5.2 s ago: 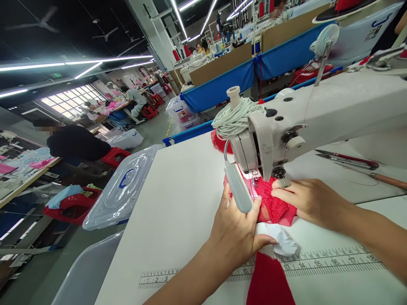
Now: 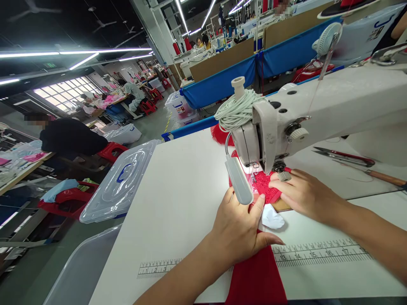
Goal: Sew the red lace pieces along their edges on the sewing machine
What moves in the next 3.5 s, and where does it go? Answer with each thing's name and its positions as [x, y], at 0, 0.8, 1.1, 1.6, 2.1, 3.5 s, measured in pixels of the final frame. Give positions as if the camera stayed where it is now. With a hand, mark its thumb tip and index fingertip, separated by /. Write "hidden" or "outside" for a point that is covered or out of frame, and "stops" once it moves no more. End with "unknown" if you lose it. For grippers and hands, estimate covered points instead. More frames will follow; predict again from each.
red lace piece with white lining: [263, 188] [260, 183] [259, 184] [258, 183] [255, 180] [252, 178]
left hand: [293, 246]/[263, 198] [295, 246]/[263, 200] [297, 254]/[263, 201] [294, 245]/[261, 201] [289, 238]/[260, 191] [300, 250]/[262, 195]
right hand: [284, 185]/[276, 195] [279, 191]/[268, 194] [282, 190]/[271, 194] [282, 188]/[270, 192] [281, 187]/[268, 191] [280, 188]/[265, 190]

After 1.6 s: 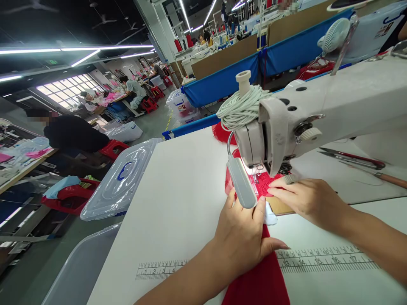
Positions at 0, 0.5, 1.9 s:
left hand: [300, 252]/[264, 203] [293, 243]/[263, 193] [306, 257]/[264, 197]

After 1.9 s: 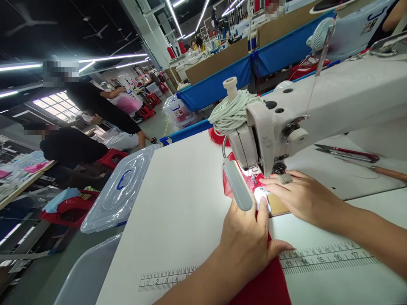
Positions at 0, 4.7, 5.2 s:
red lace piece with white lining: [253, 180] hidden [242, 187]

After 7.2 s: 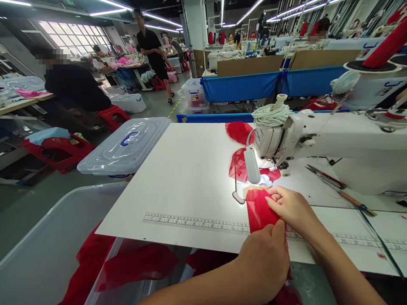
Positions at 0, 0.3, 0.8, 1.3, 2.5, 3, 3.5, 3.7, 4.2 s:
red lace and mesh piece: [264, 216] [271, 237] [267, 242] [268, 226] [268, 220] [258, 217] [264, 230] stops
left hand: [281, 249]/[282, 222] [271, 220]/[270, 223] [267, 201]/[255, 207] [261, 198]/[260, 196] [253, 197]/[257, 191] [260, 198]/[262, 192] [270, 205]/[258, 208] [261, 199]/[254, 208] [261, 197]/[245, 204]
right hand: [268, 199]/[266, 197] [266, 191]/[266, 199] [261, 216]/[259, 225] [267, 181]/[262, 181] [285, 272]/[273, 244] [269, 187]/[255, 190] [266, 211]/[258, 201] [266, 204]/[262, 199] [269, 196]/[266, 201]

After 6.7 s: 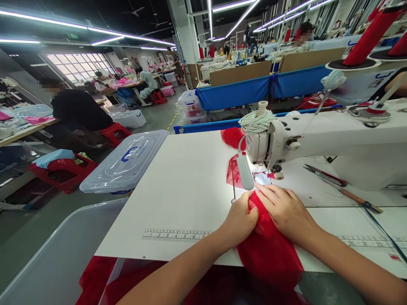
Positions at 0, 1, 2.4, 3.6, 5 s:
red lace and mesh piece: [267, 241] [272, 227] stops
left hand: [257, 210]/[262, 197] [242, 186]/[246, 185] [260, 208]/[253, 192] [259, 206]/[254, 191] [260, 214]/[255, 196]
right hand: [268, 201]/[256, 192] [271, 195]/[257, 194] [271, 194]/[258, 191] [271, 194]/[257, 190] [273, 197]/[260, 199]

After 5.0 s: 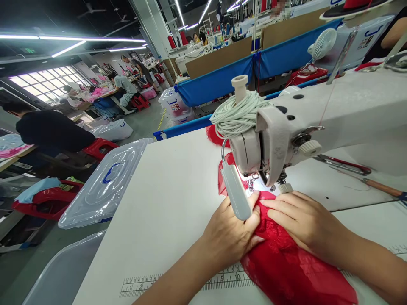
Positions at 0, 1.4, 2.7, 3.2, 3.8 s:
left hand: [268, 239]/[257, 210] [276, 253]/[261, 210] [272, 245]/[257, 202] [272, 243]/[258, 201] [273, 242]/[261, 200]
right hand: [282, 213]/[264, 216] [282, 209]/[272, 216] [273, 204]/[256, 196] [279, 204]/[257, 193] [276, 203]/[259, 196]

